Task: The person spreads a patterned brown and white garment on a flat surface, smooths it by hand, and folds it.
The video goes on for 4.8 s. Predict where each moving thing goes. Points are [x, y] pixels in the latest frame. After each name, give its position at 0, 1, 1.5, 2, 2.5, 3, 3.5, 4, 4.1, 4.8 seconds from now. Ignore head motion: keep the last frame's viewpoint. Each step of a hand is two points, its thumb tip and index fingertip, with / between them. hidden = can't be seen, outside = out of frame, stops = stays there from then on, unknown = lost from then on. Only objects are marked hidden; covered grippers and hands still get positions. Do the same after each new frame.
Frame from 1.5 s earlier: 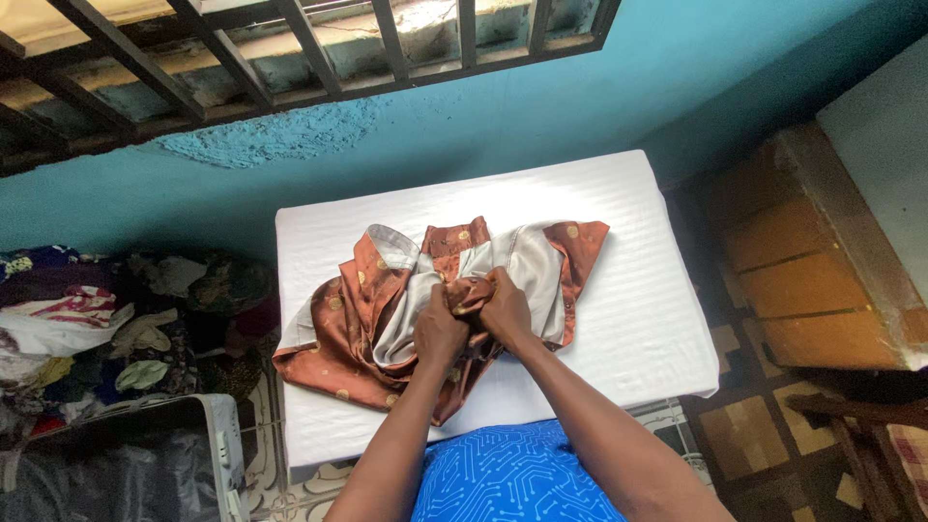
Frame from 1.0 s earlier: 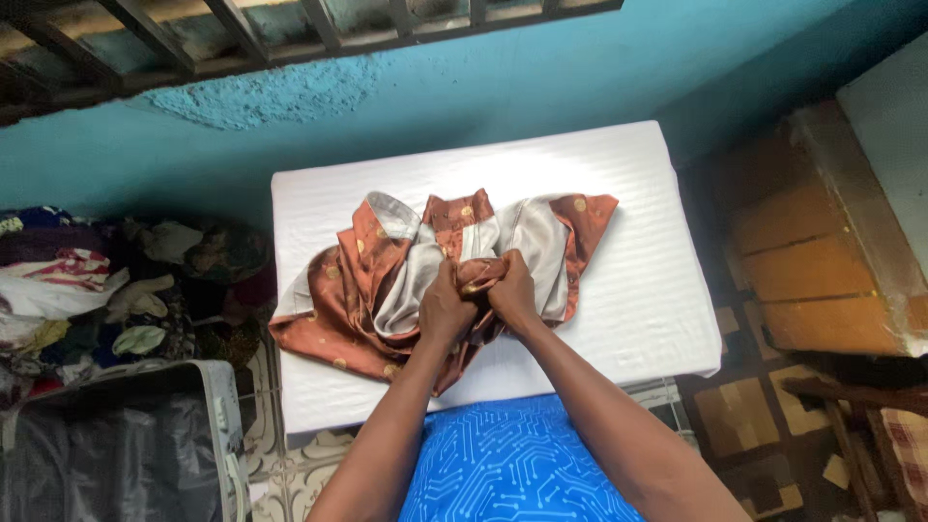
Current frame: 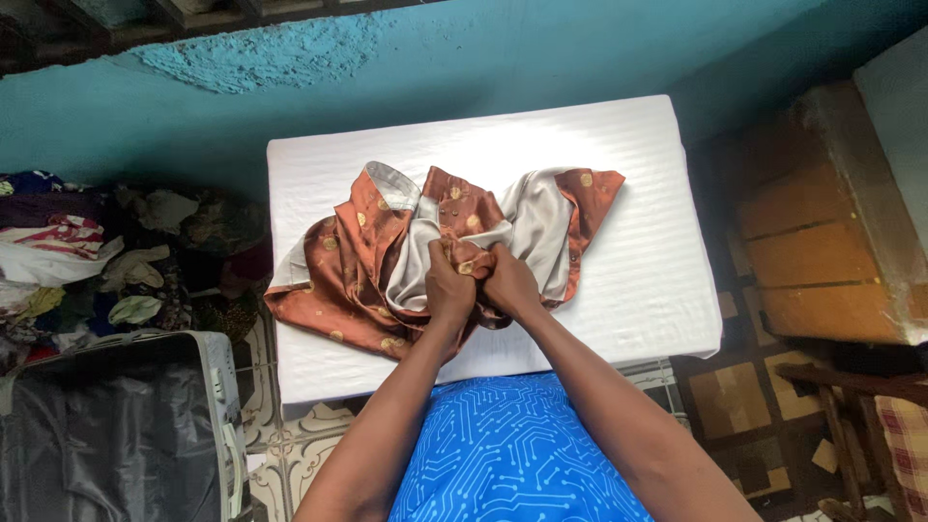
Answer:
left hand: [472, 259]/[449, 245] [467, 272]/[448, 241] [471, 276]/[462, 248] [448, 267]/[443, 256] [475, 272]/[471, 258] [462, 271]/[475, 264] [443, 247]/[472, 246] [434, 269]/[452, 258] [440, 269]/[453, 263] [423, 270]/[438, 257]
right hand: [486, 267]/[491, 258] [486, 270]/[492, 255] [491, 263]/[501, 257] [478, 284]/[486, 270] [497, 257]/[502, 242] [496, 259]/[491, 240] [476, 287]/[474, 269] [513, 274]/[505, 243] [504, 270]/[503, 251] [515, 285]/[509, 249]

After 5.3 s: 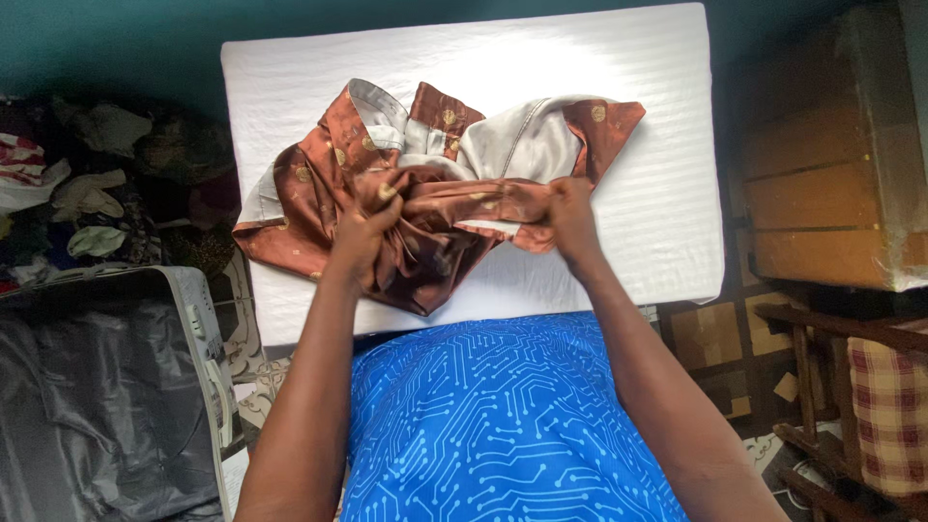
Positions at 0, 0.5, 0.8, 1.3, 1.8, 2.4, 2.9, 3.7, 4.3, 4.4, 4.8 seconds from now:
brown gold-dotted satin shirt: [432, 194] [435, 199] [433, 203] [426, 209] [435, 201] [428, 204] [424, 203] [446, 217] [434, 200] [434, 200] [418, 206]
left hand: [400, 204]/[395, 183] [361, 195]/[360, 184] [339, 204]/[345, 199] [321, 202]/[330, 197] [351, 227]/[339, 209] [343, 217]/[341, 208] [320, 210]/[324, 207] [267, 213]/[224, 188] [353, 213]/[344, 199] [347, 212]/[335, 204] [257, 159]/[248, 158]
right hand: [555, 192]/[550, 189] [592, 183]/[590, 182] [573, 207]/[573, 196] [585, 214]/[580, 209] [570, 221]/[593, 188] [573, 217]/[575, 206] [578, 209]/[575, 200] [696, 200]/[696, 186] [583, 201]/[587, 181] [587, 207]/[587, 194] [624, 179]/[625, 170]

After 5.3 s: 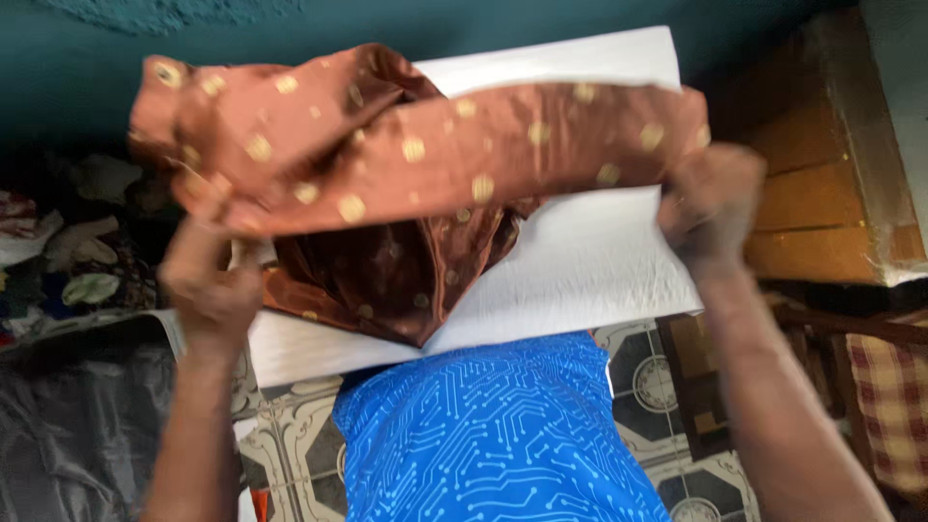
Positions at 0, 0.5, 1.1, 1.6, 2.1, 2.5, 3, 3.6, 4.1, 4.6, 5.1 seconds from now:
brown gold-dotted satin shirt: [399, 174] [398, 194] [396, 195] [385, 188] [396, 192] [404, 194] [408, 198] [410, 202] [412, 196] [375, 211] [407, 205]
left hand: [264, 233]/[248, 235] [322, 294]/[315, 286] [327, 293]/[317, 283] [323, 290]/[306, 284] [416, 262]/[400, 232] [424, 262]/[404, 216] [336, 223]/[299, 188] [391, 184]/[377, 160] [370, 154]/[360, 141] [320, 299]/[332, 319] [344, 286]/[344, 295]
right hand: [674, 179]/[671, 188] [621, 258]/[618, 246] [623, 223]/[616, 204] [645, 211]/[661, 195] [631, 247]/[653, 244] [635, 238]/[662, 219] [596, 240]/[627, 202] [594, 238]/[625, 201] [604, 238]/[632, 201] [630, 236]/[658, 236] [643, 248]/[657, 248]

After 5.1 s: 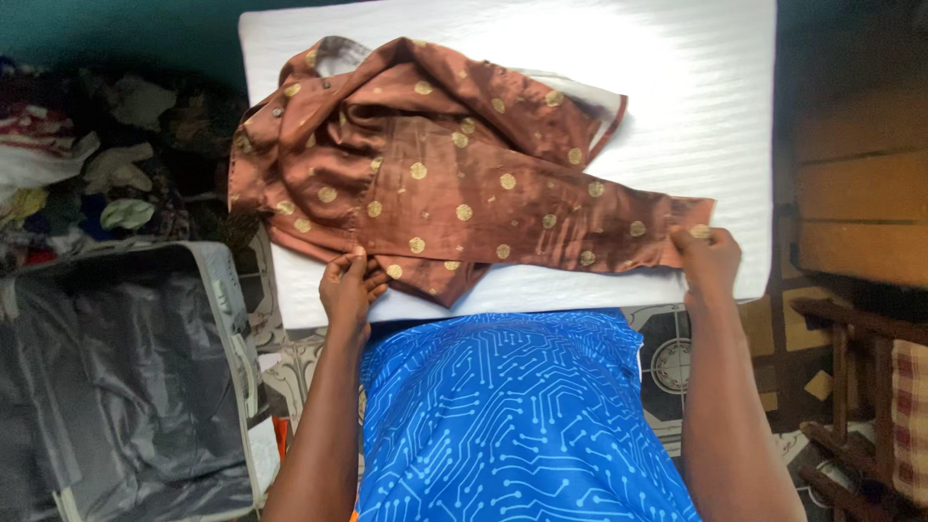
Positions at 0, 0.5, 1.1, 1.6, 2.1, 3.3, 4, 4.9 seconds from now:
brown gold-dotted satin shirt: [428, 171] [394, 171] [408, 169] [408, 170] [406, 175] [414, 203] [488, 205] [483, 207]
left hand: [359, 250]/[359, 259] [313, 199]/[364, 183] [249, 215]/[279, 177] [289, 222]/[280, 199] [380, 223]/[366, 206] [439, 232]/[415, 212] [404, 241]/[377, 215] [446, 183]/[456, 162]
right hand: [671, 233]/[686, 235] [478, 247]/[474, 216] [565, 235]/[559, 228] [556, 222]/[551, 216] [536, 218]/[525, 216] [525, 224]/[521, 192] [677, 216]/[705, 195] [567, 268]/[555, 240]

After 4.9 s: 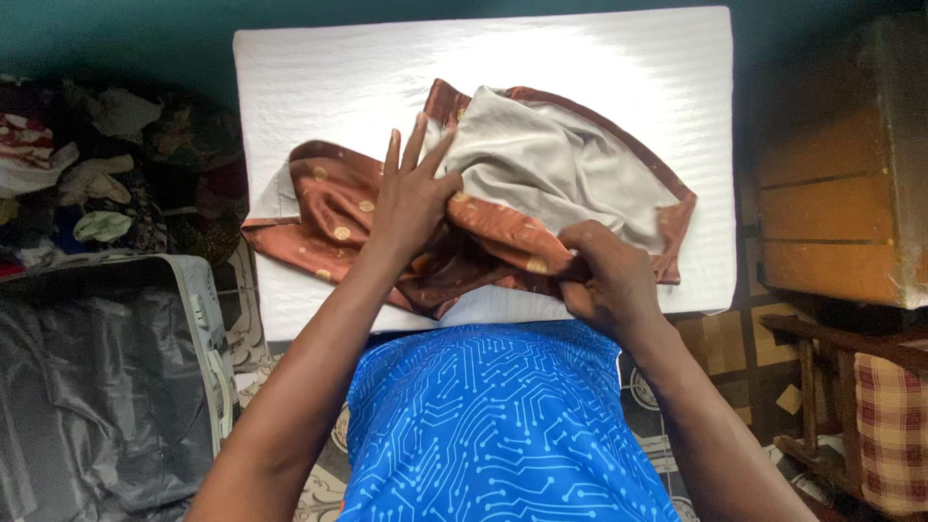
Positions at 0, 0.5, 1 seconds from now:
brown gold-dotted satin shirt: [486, 210] [492, 228] [489, 82]
left hand: [450, 187]/[461, 168] [367, 238]/[367, 229] outside
right hand: [564, 269]/[553, 242] [592, 196]/[593, 172] outside

